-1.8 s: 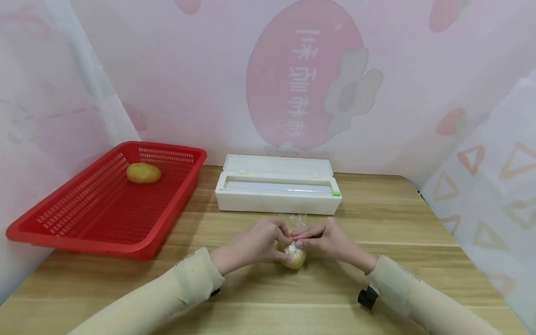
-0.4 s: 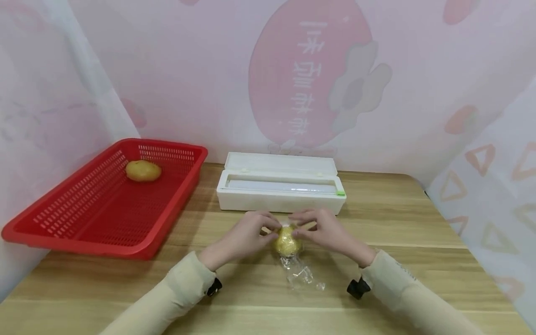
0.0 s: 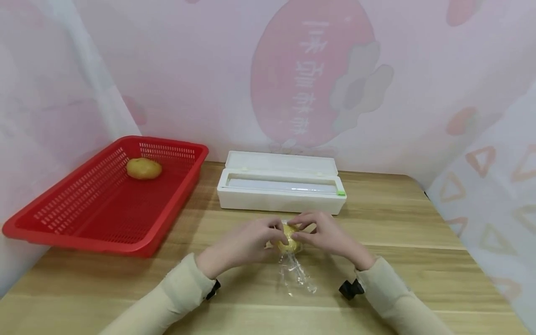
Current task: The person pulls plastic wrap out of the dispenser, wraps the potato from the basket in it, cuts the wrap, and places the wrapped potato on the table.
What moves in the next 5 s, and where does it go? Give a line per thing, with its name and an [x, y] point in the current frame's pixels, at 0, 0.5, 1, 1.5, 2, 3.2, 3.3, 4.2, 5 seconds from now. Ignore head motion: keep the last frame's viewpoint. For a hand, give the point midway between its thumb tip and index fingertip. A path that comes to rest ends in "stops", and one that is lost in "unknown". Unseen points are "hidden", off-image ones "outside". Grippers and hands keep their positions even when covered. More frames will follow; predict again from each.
left hand: [273, 247] [276, 258] [274, 249] [272, 240] [270, 239] [275, 232] [275, 231] [274, 231] [272, 239]
right hand: [279, 229] [279, 230] [286, 231] [275, 245] [276, 237] [280, 228] [279, 228] [275, 228] [281, 225]

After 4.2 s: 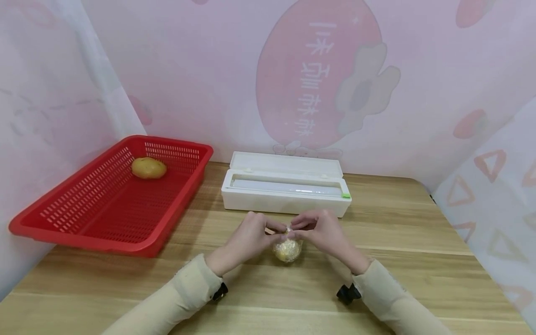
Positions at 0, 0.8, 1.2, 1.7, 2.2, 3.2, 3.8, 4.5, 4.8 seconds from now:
yellow potato in plastic wrap: [287, 247] [288, 247] [287, 247] [287, 247] [287, 246] [286, 240] [291, 230] [290, 246] [290, 246]
left hand: [278, 233] [276, 241] [274, 242] [274, 242] [271, 232] [276, 236] [278, 214] [287, 229] [286, 225]

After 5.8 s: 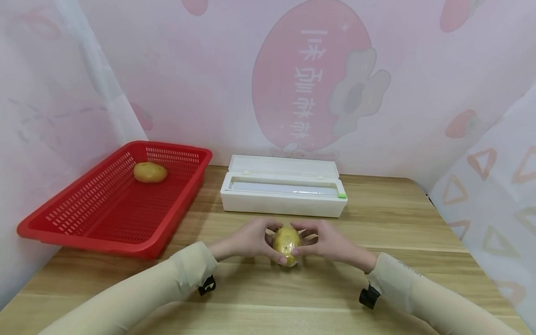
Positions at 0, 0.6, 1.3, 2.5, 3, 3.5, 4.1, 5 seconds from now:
yellow potato in plastic wrap: [286, 246] [288, 246] [288, 246] [364, 216] [360, 206] stops
left hand: [277, 244] [277, 250] [273, 236] [265, 234] [262, 240] [264, 243] [264, 242] [237, 190]
right hand: [281, 237] [285, 239] [281, 239] [351, 215] [350, 204] [349, 204] [349, 203] [332, 187]

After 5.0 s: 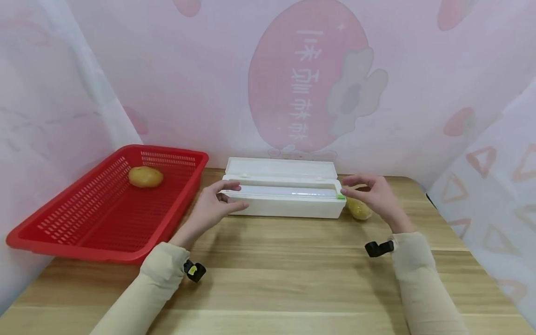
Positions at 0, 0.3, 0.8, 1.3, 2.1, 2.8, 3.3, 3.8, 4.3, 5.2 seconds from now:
left hand: [235, 193] [231, 187] [230, 188] [229, 192] [228, 187] [229, 191] [229, 189] [229, 190] [228, 190] [227, 184]
right hand: [331, 187] [324, 191] [320, 195] [318, 196] [318, 194] [316, 194] [317, 193] [318, 193] [318, 193] [321, 187]

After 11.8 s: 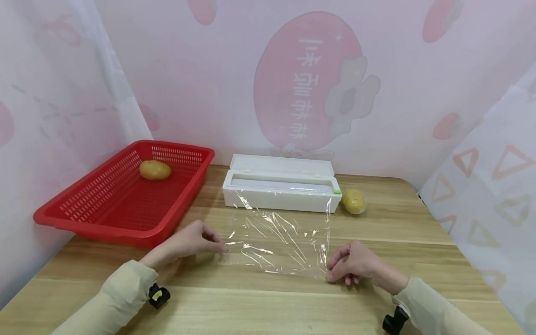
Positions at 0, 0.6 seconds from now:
left hand: [215, 248] [224, 168]

